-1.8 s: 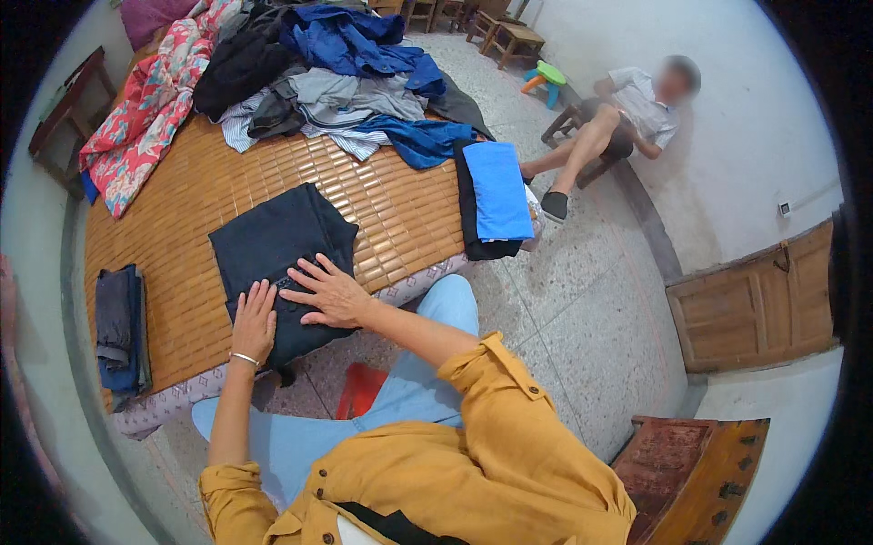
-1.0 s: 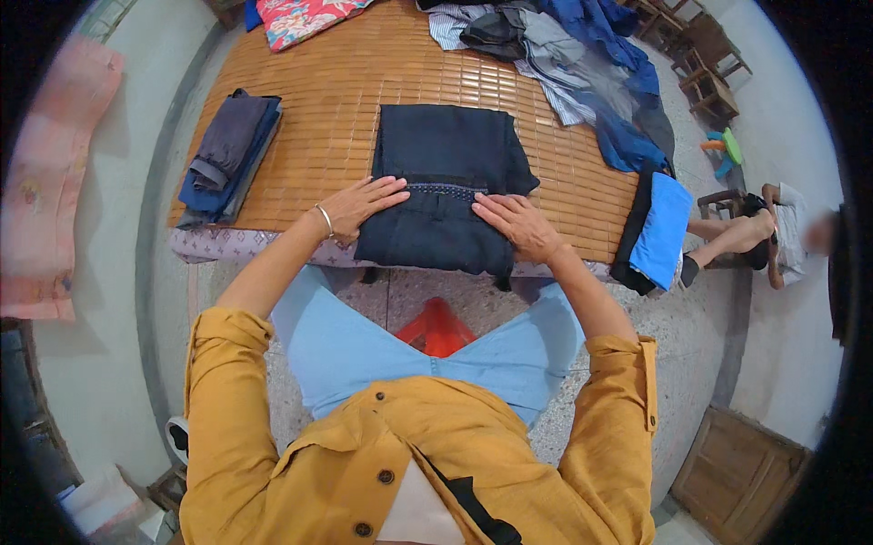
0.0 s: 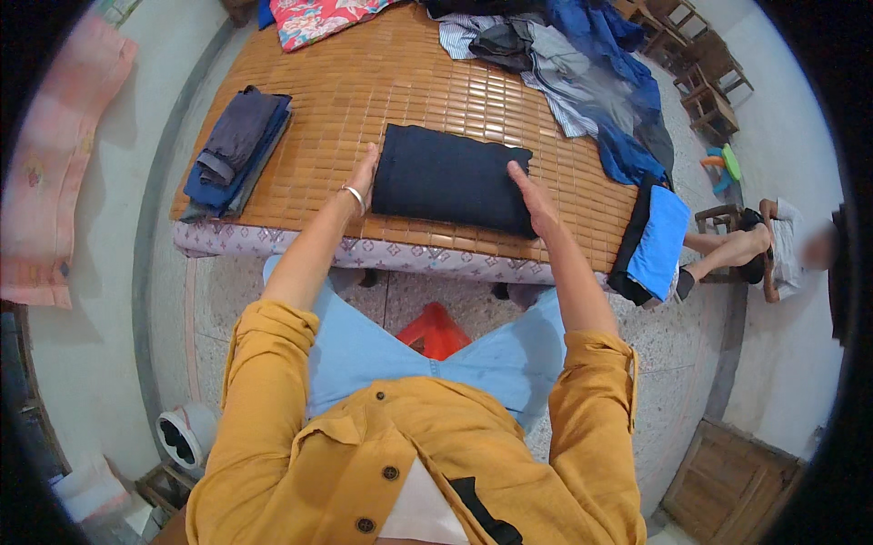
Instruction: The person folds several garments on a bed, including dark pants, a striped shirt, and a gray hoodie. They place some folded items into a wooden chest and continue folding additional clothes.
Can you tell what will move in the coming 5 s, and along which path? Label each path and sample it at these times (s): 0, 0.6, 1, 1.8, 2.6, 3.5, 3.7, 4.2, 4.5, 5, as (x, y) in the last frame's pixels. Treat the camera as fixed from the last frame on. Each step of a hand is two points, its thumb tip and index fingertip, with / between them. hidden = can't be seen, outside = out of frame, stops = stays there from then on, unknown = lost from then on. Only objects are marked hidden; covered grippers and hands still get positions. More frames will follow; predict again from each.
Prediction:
dark folded pants: (453, 180) (447, 182) (454, 185) (437, 205) (409, 214) (402, 268) (425, 247) (447, 233) (442, 230) (419, 246)
left hand: (379, 142)/(404, 163) (414, 177)/(401, 142) (431, 195)/(417, 157) (398, 214)/(381, 178) (416, 265)/(390, 241) (381, 319)/(391, 299) (373, 264)/(401, 269) (369, 283)/(414, 270) (424, 278)/(405, 258) (377, 289)/(368, 271)
right hand: (511, 167)/(507, 180) (472, 171)/(494, 139) (491, 186)/(512, 158) (486, 223)/(506, 213) (438, 261)/(444, 265) (428, 269)/(422, 257) (454, 248)/(449, 236) (467, 244)/(468, 232) (454, 247)/(460, 234) (506, 226)/(491, 217)

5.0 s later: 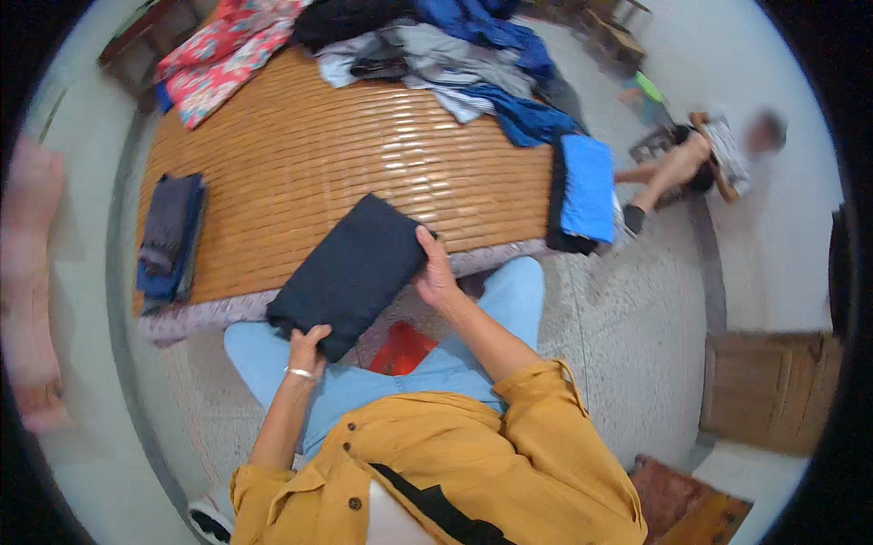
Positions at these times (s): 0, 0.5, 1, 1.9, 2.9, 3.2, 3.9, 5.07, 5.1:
dark folded pants: (351, 275) (367, 294) (365, 304) (380, 277) (384, 281) (385, 280) (384, 280) (598, 298) (614, 298)
left hand: (326, 327)/(316, 313) (322, 340)/(314, 312) (309, 340)/(305, 308) (336, 297)/(326, 271) (355, 308)/(337, 272) (355, 309)/(334, 274) (353, 310)/(328, 280) (592, 287)/(578, 236) (612, 288)/(599, 238)
right hand: (423, 229)/(409, 225) (418, 255)/(406, 261) (416, 311)/(399, 273) (432, 284)/(427, 260) (434, 283)/(433, 259) (433, 283)/(433, 259) (431, 284)/(431, 260) (617, 341)/(608, 331) (626, 345)/(617, 335)

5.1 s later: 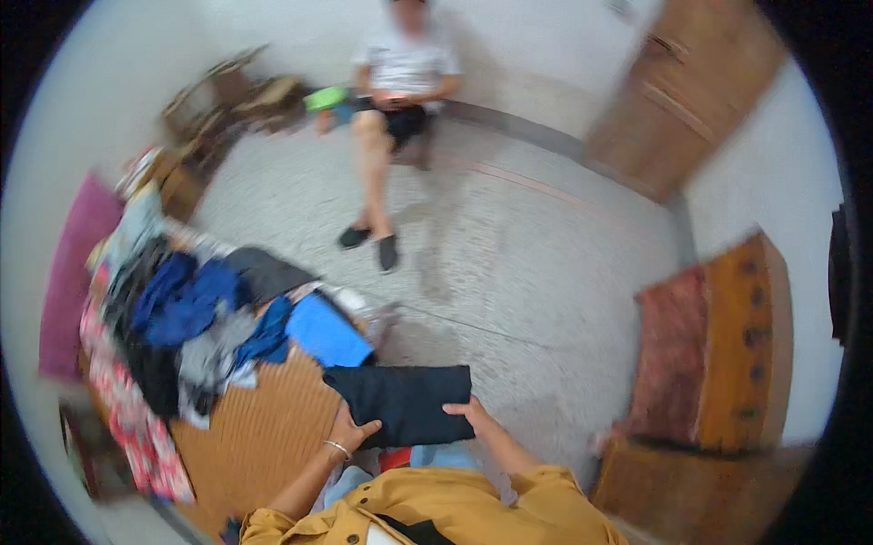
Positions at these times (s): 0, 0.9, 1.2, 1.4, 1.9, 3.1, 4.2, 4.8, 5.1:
dark folded pants: (402, 405) (671, 369) (685, 413) (697, 422) (726, 374) (736, 278) (746, 256) (739, 257) (742, 263)
wooden chest lid: (772, 341) (772, 341) (772, 341) (772, 341) (772, 341) (816, 316) hidden (819, 336) (819, 336)
white book with cover picture: hidden hidden hidden hidden hidden (757, 372) (757, 372) (740, 384) (743, 380)
left hand: (381, 424)/(357, 394) (665, 345)/(678, 348) (678, 410)/(685, 400) (694, 420)/(698, 412) (726, 366)/(721, 362) (738, 266)/(730, 269) (752, 241)/(743, 239) stops
right hand: (445, 409)/(444, 396) (637, 406)/(633, 398) (657, 440)/(655, 444) (671, 451)/(669, 455) (719, 437)/(716, 426) (814, 340)/(811, 338) unknown

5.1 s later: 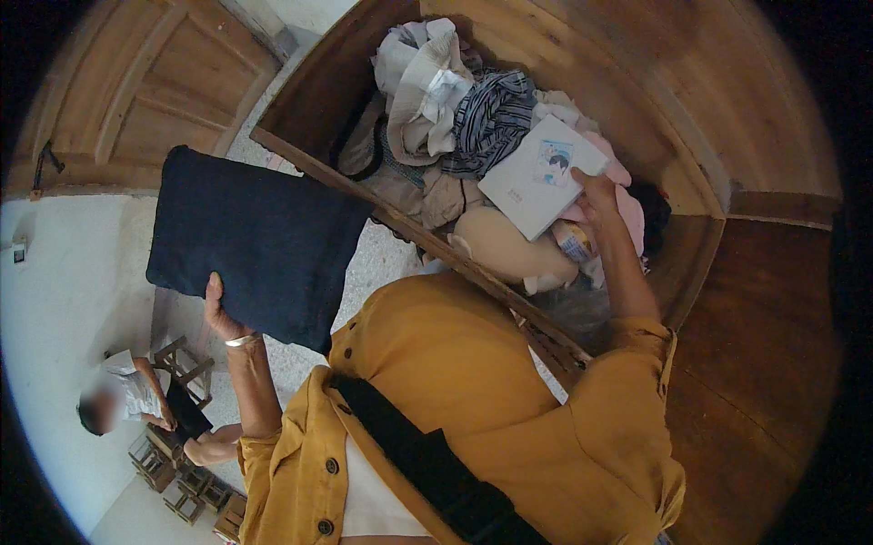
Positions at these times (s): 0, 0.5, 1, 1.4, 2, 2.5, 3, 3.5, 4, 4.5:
dark folded pants: (256, 245) (251, 264) (250, 303) (243, 298) (255, 282) (256, 284) (260, 276) (259, 275) (258, 288) (265, 273)
white book with cover picture: (543, 177) (470, 133) (425, 111) (367, 149) (383, 199) stops
light beige garment: (423, 93) (423, 93) (423, 93) (423, 93) (423, 93) (379, 139) (530, 25) (545, 10) (414, 107) (414, 107)
blue striped shorts: (490, 121) (490, 121) (490, 121) (490, 121) (490, 121) (490, 121) (490, 121) (490, 121) (536, 104) (549, 64)
left hand: (212, 280)/(220, 255) (213, 303)/(218, 278) (222, 345)/(226, 321) (213, 338)/(222, 312) (220, 319)/(228, 297) (224, 326)/(229, 303) (225, 316)/(234, 294) (228, 313)/(236, 287) (227, 328)/(233, 303) (229, 315)/(237, 287)
right hand: (574, 165)/(576, 160) (514, 108)/(508, 95) (469, 79)/(463, 75) (378, 146)/(386, 135) (428, 80)/(440, 50) (385, 141)/(382, 128) unknown

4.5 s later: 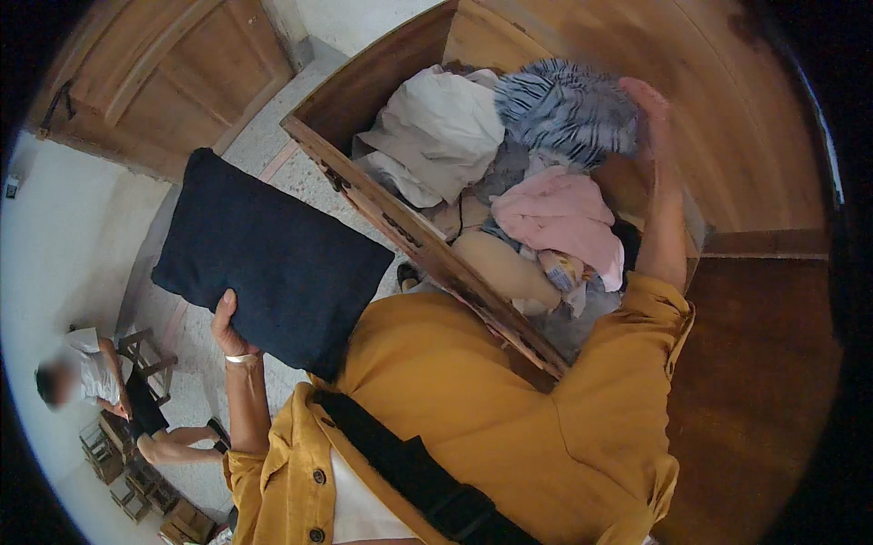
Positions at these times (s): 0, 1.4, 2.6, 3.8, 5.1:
dark folded pants: (270, 262) (290, 251) (274, 248) (271, 257) (303, 230)
light beige garment: (430, 134) (430, 134) (414, 136) (408, 94) (408, 94)
blue striped shorts: (566, 112) (585, 230) stops
gray garment: (505, 166) (505, 166) (505, 166) (444, 100) (411, 165)
left hand: (227, 297)/(238, 272) (239, 275)/(250, 245) (225, 285)/(233, 258) (225, 289)/(233, 261) (245, 266)/(256, 235)
right hand: (629, 86)/(619, 80) (481, 142)/(517, 112) (451, 199)/(446, 172) (486, 88)/(496, 65) (419, 161)/(409, 136)

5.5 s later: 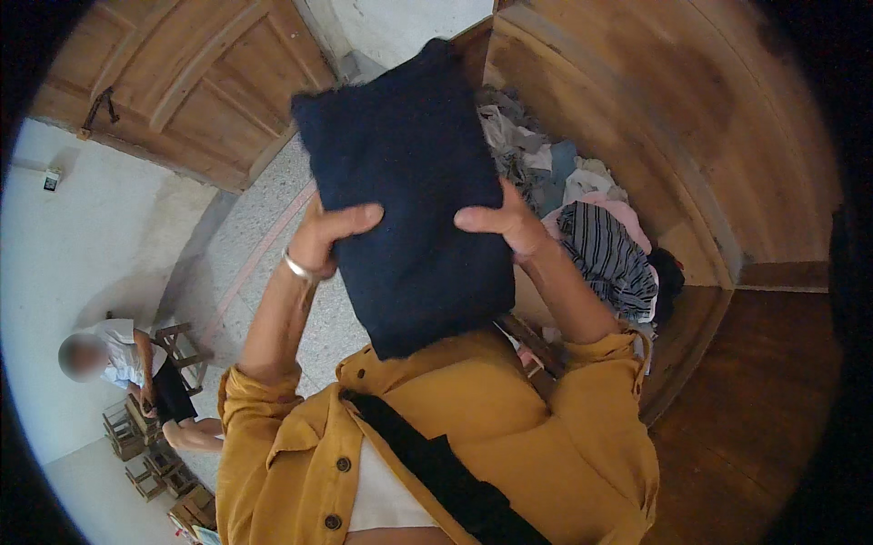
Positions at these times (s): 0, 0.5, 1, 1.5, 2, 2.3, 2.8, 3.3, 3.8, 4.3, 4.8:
dark folded pants: (409, 202) (484, 150) (475, 146) (471, 134) (468, 136) (468, 136) (468, 136) (468, 136) hidden hidden hidden
blue striped shorts: (607, 259) (607, 259) (607, 259) (607, 259) (593, 255) (613, 257) (309, 417) (198, 440) (207, 407) (223, 375) (210, 332)
left hand: (374, 208)/(377, 166) (383, 195)/(378, 147) (356, 251)/(353, 205) (391, 264)/(390, 218) (413, 272)/(418, 233) (434, 281)/(448, 242) (384, 266)/(405, 233) (312, 279)/(313, 244) (199, 253)/(199, 228) (199, 249)/(195, 225) (163, 241)/(159, 235)
right hand: (462, 216)/(448, 170) (492, 167)/(507, 161) (473, 167)/(500, 157) (459, 160)/(498, 157) (585, 251)/(589, 233) (628, 243)/(627, 223) (502, 244)/(483, 206) (328, 307)/(303, 282) (369, 264)/(308, 266) (434, 180)/(389, 185) (451, 127)/(443, 126)

